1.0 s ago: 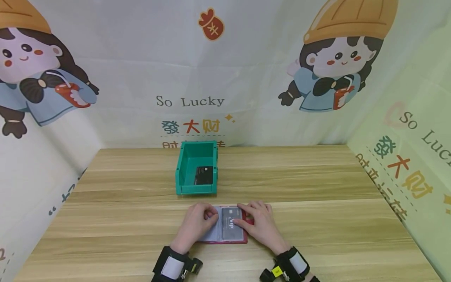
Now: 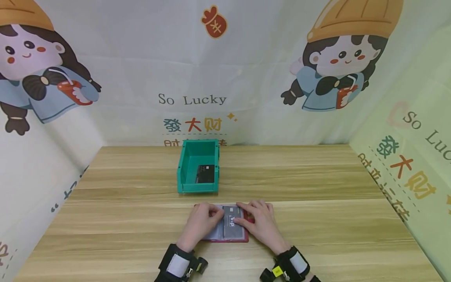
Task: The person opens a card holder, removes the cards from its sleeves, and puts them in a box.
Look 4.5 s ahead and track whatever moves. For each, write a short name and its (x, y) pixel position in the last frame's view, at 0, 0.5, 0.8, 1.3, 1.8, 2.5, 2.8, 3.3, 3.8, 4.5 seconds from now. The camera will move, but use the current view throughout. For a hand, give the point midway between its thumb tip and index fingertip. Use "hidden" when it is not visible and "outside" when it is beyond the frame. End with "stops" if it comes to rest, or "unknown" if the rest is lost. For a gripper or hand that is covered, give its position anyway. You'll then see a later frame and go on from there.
black VIP card: (233, 222) (234, 222) (233, 222) (230, 222) (228, 222) (224, 221) (222, 221) (219, 221) (215, 219) (210, 207)
left hand: (218, 208) (218, 210) (218, 210) (218, 211) (217, 211) (212, 211) (211, 210) (209, 209) (206, 207) (200, 196)

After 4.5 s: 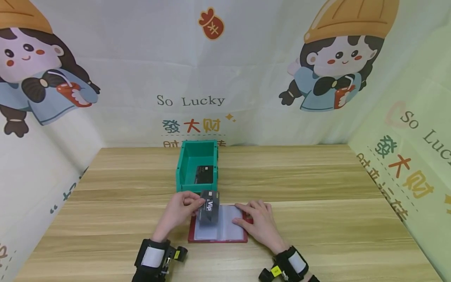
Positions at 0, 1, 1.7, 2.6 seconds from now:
black VIP card: (209, 208) (202, 177) (204, 168) (206, 171)
left hand: (199, 197) (190, 171) (195, 164) (200, 173)

